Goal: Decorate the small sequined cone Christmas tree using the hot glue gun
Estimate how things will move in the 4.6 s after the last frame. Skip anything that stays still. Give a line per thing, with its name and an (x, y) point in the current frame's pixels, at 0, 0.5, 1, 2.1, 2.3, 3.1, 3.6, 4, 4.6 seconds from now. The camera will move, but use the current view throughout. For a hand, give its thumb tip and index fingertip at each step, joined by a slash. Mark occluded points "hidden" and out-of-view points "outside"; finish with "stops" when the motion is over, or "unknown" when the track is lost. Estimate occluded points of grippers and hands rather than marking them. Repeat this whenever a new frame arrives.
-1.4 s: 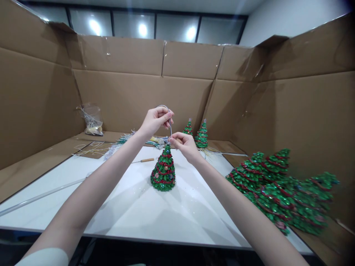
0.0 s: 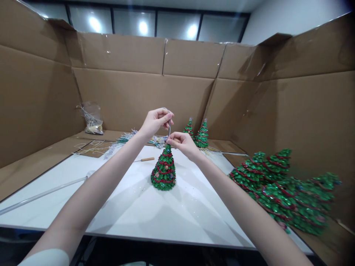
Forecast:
clear star topper with wire stem: (169, 120) (170, 120) (170, 121) (171, 122) (171, 122) (171, 123) (170, 126) stops
left hand: (175, 114)/(173, 118) (174, 114)/(173, 117) (176, 117)/(173, 120) (177, 117)/(173, 121) (177, 118)/(173, 121) (177, 119)/(173, 122) (177, 121)/(173, 124) (176, 127)/(173, 130) (175, 122)/(171, 126)

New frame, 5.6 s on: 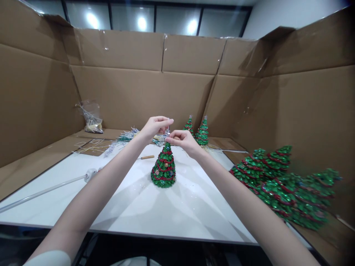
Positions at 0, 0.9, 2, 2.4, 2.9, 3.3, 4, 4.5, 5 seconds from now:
clear star topper with wire stem: (169, 124) (170, 117) (175, 125) (173, 126) (171, 136) stops
left hand: (174, 122)/(171, 125) (173, 121)/(169, 125) (177, 125)/(177, 124) (175, 129)/(177, 122) (174, 136)/(173, 133) (175, 138)/(172, 135) (173, 138)/(171, 135) stops
right hand: (166, 139)/(170, 141) (167, 139)/(169, 140) (165, 141)/(171, 142) (166, 137)/(174, 142) (167, 146)/(167, 143) (166, 151)/(172, 147) (163, 154)/(173, 147) (165, 157)/(171, 147) (165, 158)/(170, 147)

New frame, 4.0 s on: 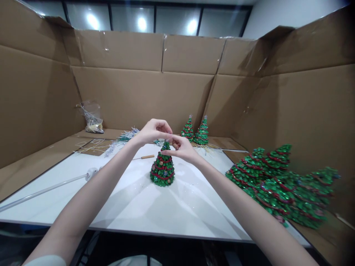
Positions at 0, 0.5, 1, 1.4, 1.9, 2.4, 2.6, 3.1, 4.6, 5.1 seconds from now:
clear star topper with wire stem: (170, 138) (170, 138) (170, 137) (170, 138) (170, 137) (168, 138) (168, 138) (166, 137) (161, 125) (160, 126)
white hot glue gun: (92, 173) (92, 173) (92, 173) (92, 173) (92, 173) (92, 173) (92, 173) (92, 173) (137, 129) (141, 131)
left hand: (173, 138)/(170, 135) (172, 138)/(170, 135) (171, 139)/(169, 135) (172, 139)/(170, 136) (172, 139)/(170, 135) (166, 135)/(168, 131) (155, 193)/(163, 192) (72, 221)/(66, 230) (138, 142)/(140, 149) (142, 142)/(141, 151)
right hand: (162, 153)/(172, 146) (165, 157)/(171, 147) (165, 157)/(170, 147) (165, 156)/(170, 147) (164, 157)/(170, 147) (176, 142)/(179, 147) (175, 139)/(173, 130) (165, 132)/(164, 137) (158, 124)/(160, 129) (156, 126)/(159, 131)

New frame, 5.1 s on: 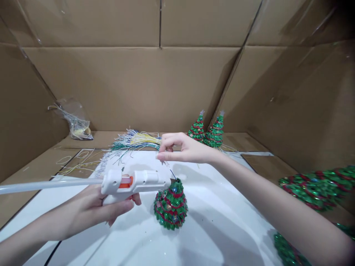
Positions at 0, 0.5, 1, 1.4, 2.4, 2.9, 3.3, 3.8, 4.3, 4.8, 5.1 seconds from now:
clear star topper with wire stem: (163, 157) (168, 157) (169, 158) (170, 158) (174, 158) (175, 159) (176, 158) (177, 158) (179, 159) stops
left hand: (135, 200)/(136, 202) (132, 205)/(131, 210) (132, 206)/(116, 223) (132, 206)/(120, 222) (129, 208)/(123, 217) (130, 206)/(125, 213) (128, 205)/(122, 214) (130, 203)/(121, 216) (130, 203)/(119, 217) (131, 202)/(120, 216) (132, 201)/(120, 217)
right hand: (157, 160)/(162, 162) (164, 158)/(169, 159) (165, 160)/(169, 159) (166, 160)/(169, 159) (170, 160)/(174, 159) (170, 159)/(174, 159) (173, 161)/(177, 160) (175, 163)/(179, 160) (177, 165)/(180, 160) stops

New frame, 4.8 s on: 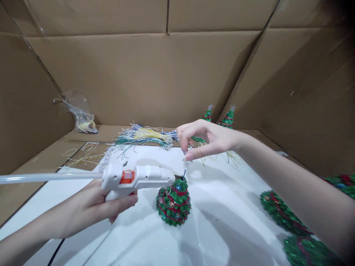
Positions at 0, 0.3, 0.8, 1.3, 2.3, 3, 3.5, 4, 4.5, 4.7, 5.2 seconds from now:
clear star topper with wire stem: (187, 156) (188, 156) (187, 155) (184, 153) (182, 154) (183, 153) (184, 153) (185, 162) (183, 171) (183, 174) (183, 176)
white hot glue gun: (131, 179) (129, 179) (127, 179) (128, 181) (130, 180) (127, 181) (125, 181) (107, 178) (93, 185) (89, 189) (88, 191)
left hand: (134, 198)/(122, 211) (134, 196)/(122, 211) (129, 201)/(119, 214) (129, 203)/(116, 216) (135, 198)/(115, 216) (129, 202)/(114, 216) (127, 202)/(113, 217) (117, 200)/(114, 208) (104, 211)/(103, 219) (101, 214)/(102, 223) (101, 217)/(102, 227)
right hand: (186, 163)/(189, 157) (186, 163)/(189, 156) (185, 161)/(188, 156) (181, 159)/(185, 155) (179, 160)/(184, 156) (180, 158)/(185, 156) (181, 160)/(186, 156) (181, 169)/(190, 165) (179, 178)/(188, 179) (179, 178)/(192, 183) (184, 175)/(201, 178)

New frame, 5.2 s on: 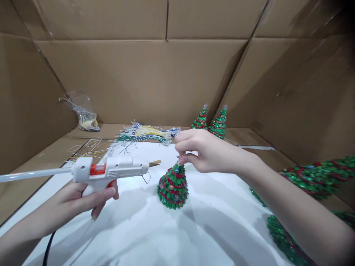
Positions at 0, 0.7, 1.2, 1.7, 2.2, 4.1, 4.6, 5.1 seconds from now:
white hot glue gun: (103, 170) (100, 170) (104, 182) (101, 192) (101, 194) (94, 210) stops
left hand: (115, 189)/(114, 200) (111, 189)/(111, 197) (112, 194)/(118, 193) (107, 204)/(112, 195) (105, 210)/(107, 195) (176, 148)/(181, 142) (174, 148)/(185, 146) (174, 149)/(186, 147)
right hand: (182, 157)/(195, 157) (183, 159)/(190, 162) (187, 141)/(172, 152) (176, 148)/(165, 158) (193, 149)/(175, 162) unknown

